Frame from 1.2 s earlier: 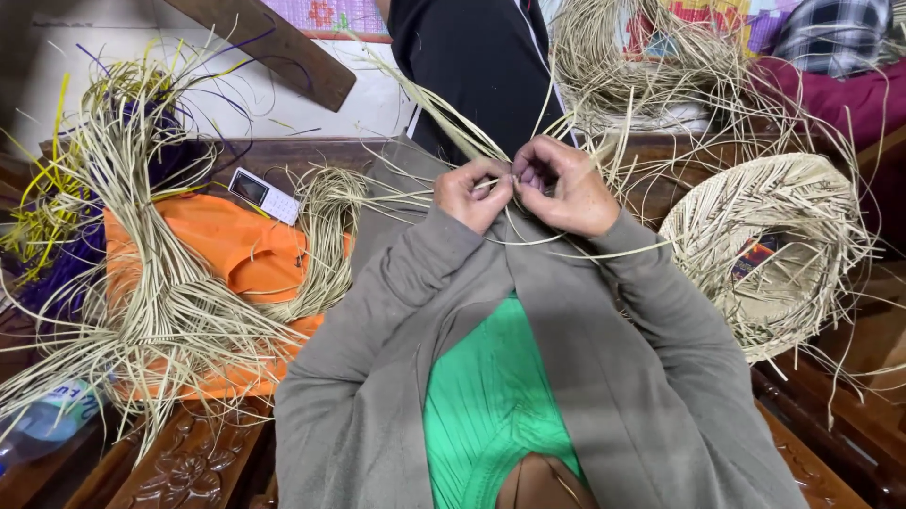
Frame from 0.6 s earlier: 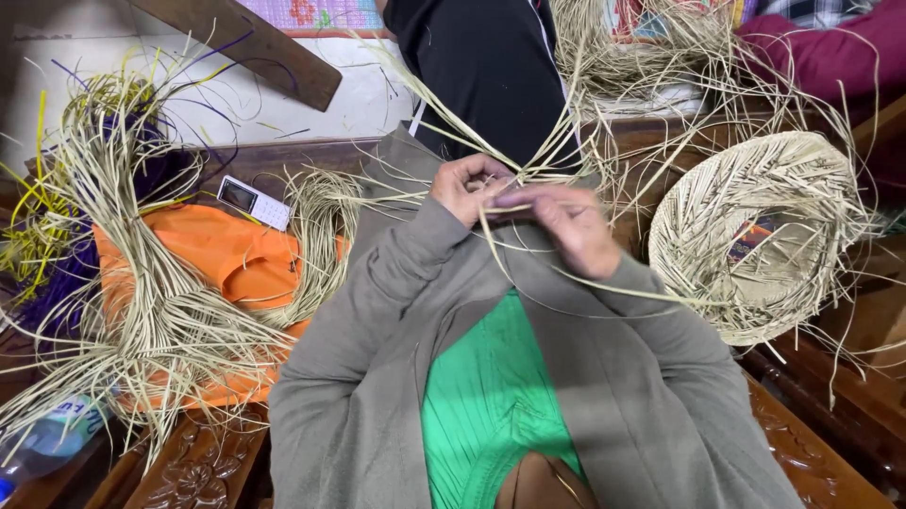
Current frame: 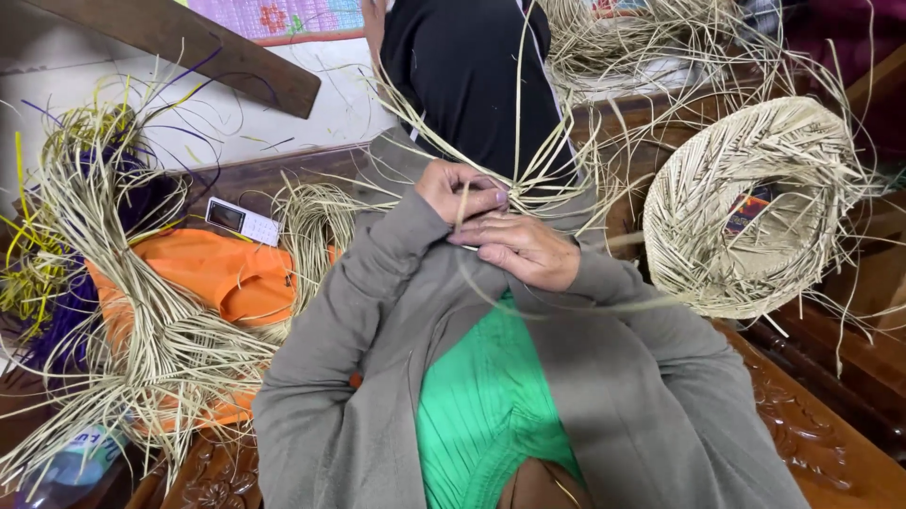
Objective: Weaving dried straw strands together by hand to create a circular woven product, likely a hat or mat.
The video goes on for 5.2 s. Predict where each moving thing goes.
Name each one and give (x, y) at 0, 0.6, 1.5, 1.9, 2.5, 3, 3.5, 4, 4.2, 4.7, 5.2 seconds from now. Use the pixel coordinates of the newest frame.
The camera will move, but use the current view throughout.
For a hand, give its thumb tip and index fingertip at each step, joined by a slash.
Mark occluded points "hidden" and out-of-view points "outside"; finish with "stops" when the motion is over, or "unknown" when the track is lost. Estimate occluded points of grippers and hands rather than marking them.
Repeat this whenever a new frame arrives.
small straw weaving with radiating strands: (512, 191) (504, 187) (504, 189) (502, 190) (505, 189) (497, 188) (495, 189) (495, 169) (484, 162) (488, 154) (483, 164)
left hand: (505, 197)/(507, 189) (500, 188)/(499, 183) (499, 192)/(502, 189) (493, 187)/(495, 183) (497, 190)/(498, 183) (498, 190)/(496, 185) (490, 185)/(488, 178) (490, 161)/(490, 154) (467, 160)/(473, 153) (306, 152)/(306, 150) (465, 166)/(469, 162)
right hand: (482, 252)/(451, 242) (506, 206)/(515, 195) (503, 216)/(503, 175) (501, 219)/(497, 213) (511, 207)/(508, 189) (499, 184)/(493, 171) (504, 219)/(507, 218) (470, 210)/(491, 135) (498, 189)/(495, 124) (553, 153)/(551, 153) (544, 157)/(542, 155)

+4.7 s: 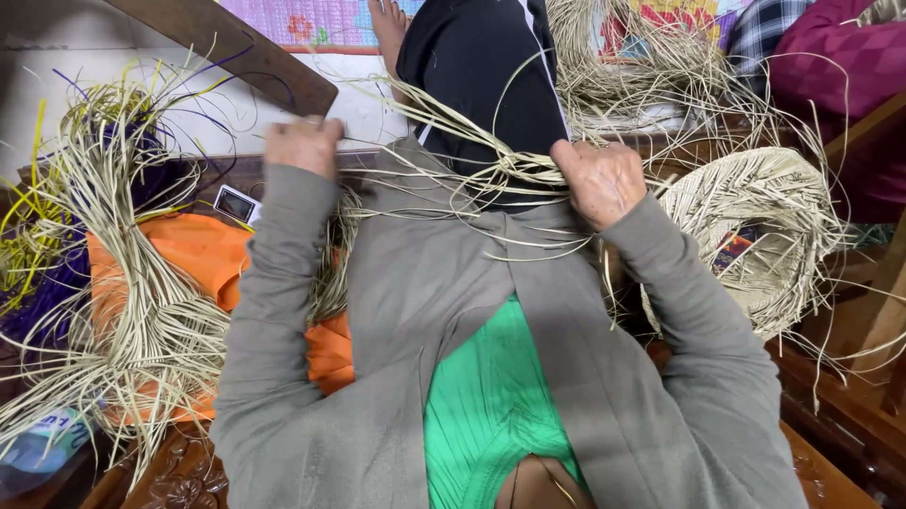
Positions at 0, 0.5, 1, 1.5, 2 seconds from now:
small straw weaving with radiating strands: (508, 163) (504, 170) (509, 185) stops
left hand: (334, 144)/(334, 142) (490, 169)/(492, 166) (495, 190)/(500, 180) stops
right hand: (569, 167)/(568, 167) (561, 170)/(559, 168) (500, 208)/(517, 184) (502, 201)/(513, 195) (506, 198)/(514, 200)

